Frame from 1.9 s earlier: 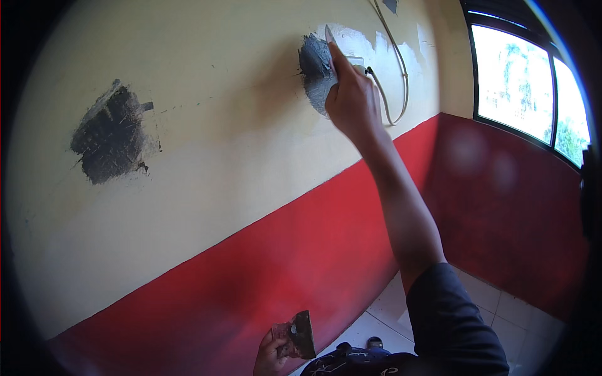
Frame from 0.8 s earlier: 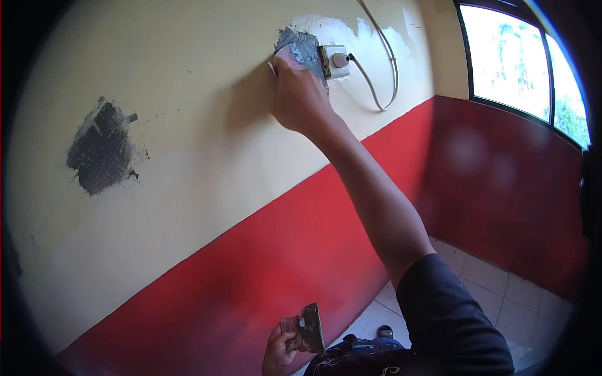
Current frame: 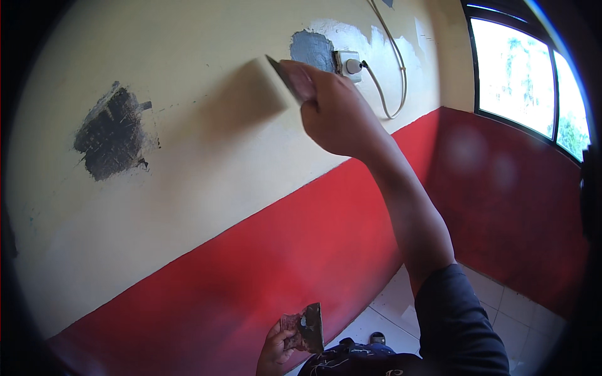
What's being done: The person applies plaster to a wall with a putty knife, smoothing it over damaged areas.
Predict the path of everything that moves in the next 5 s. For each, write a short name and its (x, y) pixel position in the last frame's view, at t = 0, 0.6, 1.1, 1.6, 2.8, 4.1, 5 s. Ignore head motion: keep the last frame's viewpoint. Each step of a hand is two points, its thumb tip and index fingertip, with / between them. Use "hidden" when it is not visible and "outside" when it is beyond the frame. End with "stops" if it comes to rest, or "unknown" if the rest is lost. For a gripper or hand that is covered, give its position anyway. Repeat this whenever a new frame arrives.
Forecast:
pink putty knife with thinly coated blade: (293, 80) (278, 130) (335, 266) (419, 251) (489, 171) (302, 64) (312, 93)
pink putty knife loaded with plaster: (303, 330) (303, 335) (318, 301) (395, 260) (422, 350) outside outside
left hand: (291, 332)/(296, 318) (291, 339)/(295, 324) (305, 303)/(310, 295) (384, 260)/(388, 258) (422, 357)/(411, 343) outside/(244, 361) outside/(244, 364)
right hand: (318, 100)/(294, 64) (316, 155)/(279, 127) (353, 281)/(345, 277) (426, 267)/(427, 258) (496, 180)/(488, 169) (321, 74)/(315, 73) (325, 100)/(328, 80)

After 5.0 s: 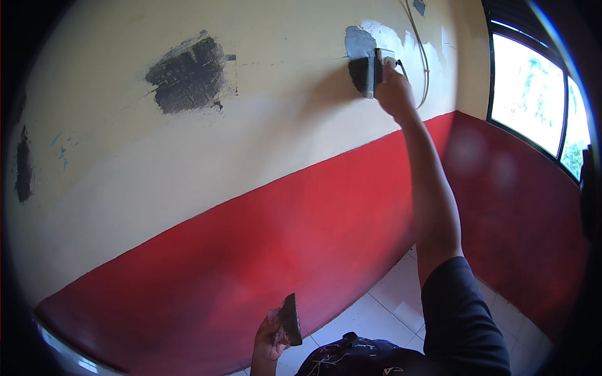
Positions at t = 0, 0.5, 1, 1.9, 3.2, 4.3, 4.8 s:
pink putty knife with thinly coated blade: (373, 73) (383, 70) (374, 168) (459, 200) (450, 78) (430, 51) (457, 144)
pink putty knife loaded with plaster: (285, 321) (286, 320) (313, 318) (448, 225) (403, 271) (402, 269) (408, 260)
left hand: (276, 324)/(282, 304) (280, 324)/(283, 303) (304, 325)/(305, 308) (442, 228)/(445, 225) (404, 277)/(395, 265) (400, 273)/(388, 261) (408, 265)/(396, 253)
right hand: (383, 79)/(384, 67) (388, 68)/(385, 70) (395, 188)/(379, 162) (467, 215)/(466, 206) (457, 99)/(456, 84) (433, 69)/(427, 57) (464, 156)/(458, 144)

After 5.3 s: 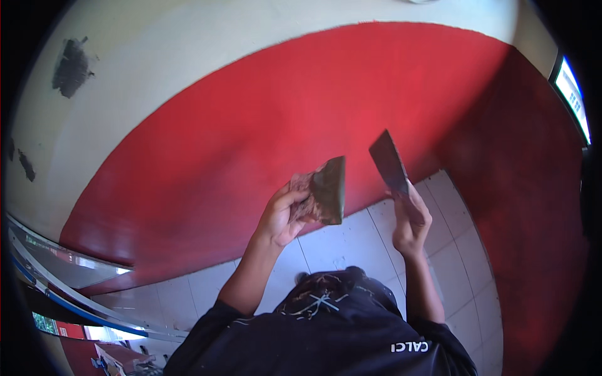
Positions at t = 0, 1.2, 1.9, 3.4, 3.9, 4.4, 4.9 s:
pink putty knife with thinly coated blade: (393, 170) (397, 185) (389, 193) (195, 37) (144, 49) (192, 44) (178, 45)
pink putty knife loaded with plaster: (319, 193) (334, 161) (348, 196) (193, 250) (196, 250) (189, 253) (196, 256)
left hand: (300, 193)/(309, 178) (328, 168)/(319, 149) (349, 207)/(345, 191) (186, 251)/(193, 242) (190, 252)/(196, 242) (183, 254)/(188, 243) (190, 258)/(197, 247)
right hand: (395, 201)/(395, 183) (423, 199)/(417, 188) (418, 209)/(409, 194) (188, 39)/(204, 30) (147, 67)/(155, 51) (188, 54)/(202, 43) (177, 55)/(187, 41)

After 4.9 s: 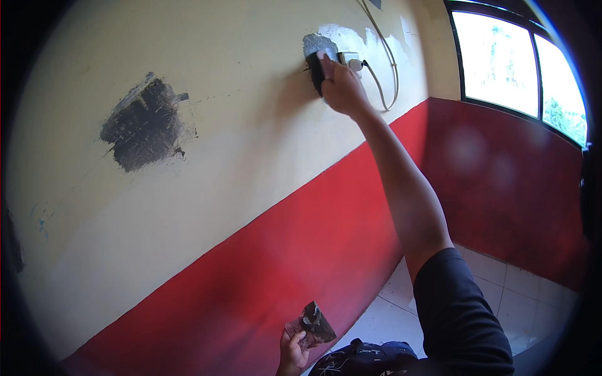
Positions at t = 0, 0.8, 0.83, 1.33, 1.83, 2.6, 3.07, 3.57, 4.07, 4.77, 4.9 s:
pink putty knife with thinly coated blade: (322, 68) (316, 67) (317, 68) (306, 67) (311, 72) (407, 229) (468, 212) (467, 217) (477, 193) (477, 207) (477, 210)
pink putty knife loaded with plaster: (310, 326) (317, 327) (317, 327) (311, 337) (309, 333) (396, 252) (456, 197) (444, 212) stops
left hand: (305, 333)/(304, 318) (311, 334)/(308, 320) (310, 334)/(308, 320) (304, 344)/(302, 331) (302, 340)/(298, 326) (380, 253)/(385, 250) (450, 202)/(451, 199) (445, 214)/(435, 208) (451, 215)/(437, 208) (447, 217)/(432, 211) (449, 219)/(434, 213)
right hand: (330, 76)/(327, 67) (328, 84)/(319, 62) (327, 86)/(317, 64) (317, 83)/(313, 70) (325, 80)/(321, 73) (417, 241)/(413, 230) (478, 221)/(477, 213) (478, 218)/(474, 217) (491, 200)/(485, 189) (481, 206)/(481, 202) (481, 212)/(482, 208)

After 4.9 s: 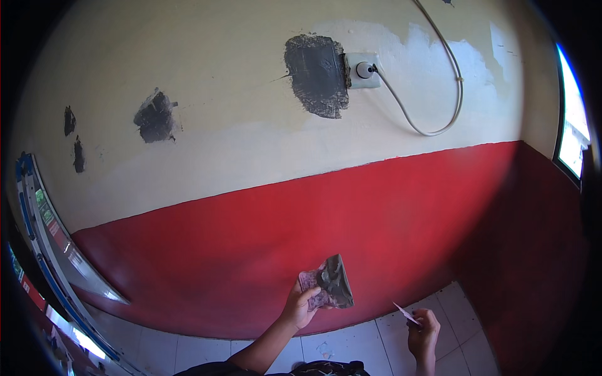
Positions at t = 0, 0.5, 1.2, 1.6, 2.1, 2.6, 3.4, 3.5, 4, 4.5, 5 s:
pink putty knife with thinly coated blade: (407, 315) (431, 312) (460, 335) (446, 345) (419, 340) (402, 311) (314, 51) (307, 53) (289, 48) (284, 33) (286, 55)
pink putty knife loaded with plaster: (326, 284) (353, 289) (391, 307) (385, 313) (377, 305) (363, 285) (262, 294) (260, 290) (269, 281) (272, 287) (270, 296)
left hand: (318, 289)/(319, 272) (346, 294)/(346, 276) (382, 312)/(380, 293) (378, 323)/(375, 303) (370, 310)/(365, 291) (359, 295)/(358, 276) (255, 299)/(255, 282) (252, 296)/(252, 279) (259, 286)/(259, 270) (262, 294)/(262, 275) (259, 300)/(259, 282)
right hand: (413, 321)/(416, 318) (445, 325)/(441, 320) (472, 348)/(469, 335) (451, 370)/(457, 350) (421, 354)/(434, 341) (403, 330)/(418, 320) (326, 44)/(331, 43) (319, 45)/(323, 45) (304, 36)/(307, 35) (304, 18)/(306, 16) (293, 42)/(292, 34)

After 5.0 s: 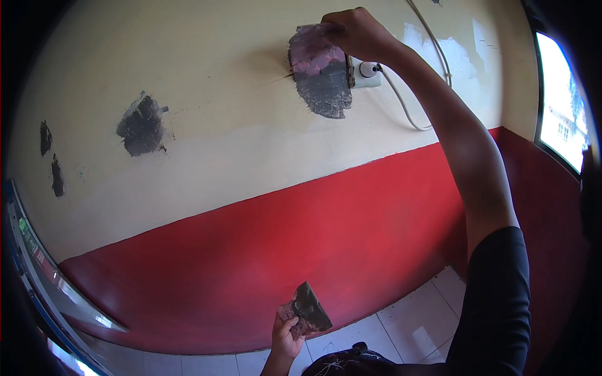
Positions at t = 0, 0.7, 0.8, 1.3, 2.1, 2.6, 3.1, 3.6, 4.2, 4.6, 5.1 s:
pink putty knife with thinly coated blade: (317, 50) (319, 52) (317, 41) (320, 65) (321, 57) (310, 62) (302, 89) (310, 56) (321, 53) (322, 61) (319, 76)
pink putty knife loaded with plaster: (305, 311) (306, 315) (304, 316) (303, 316) (300, 316) (287, 313) (270, 295) (292, 281) (306, 279) (297, 285) (298, 289)
left hand: (294, 318)/(289, 298) (295, 322)/(289, 302) (295, 323)/(289, 304) (292, 323)/(287, 304) (292, 324)/(285, 304) (277, 321)/(273, 301) (263, 300)/(261, 281) (284, 287)/(280, 270) (298, 286)/(291, 270) (289, 292)/(282, 276) (291, 296)/(283, 279)
right hand: (327, 36)/(325, 27) (332, 39)/(332, 32) (335, 29)/(335, 23) (341, 52)/(341, 48) (341, 55)/(344, 40) (322, 70)/(327, 35) (310, 90)/(303, 79) (319, 59)/(312, 48) (327, 62)/(321, 50) (327, 69)/(322, 57) (330, 80)/(323, 70)

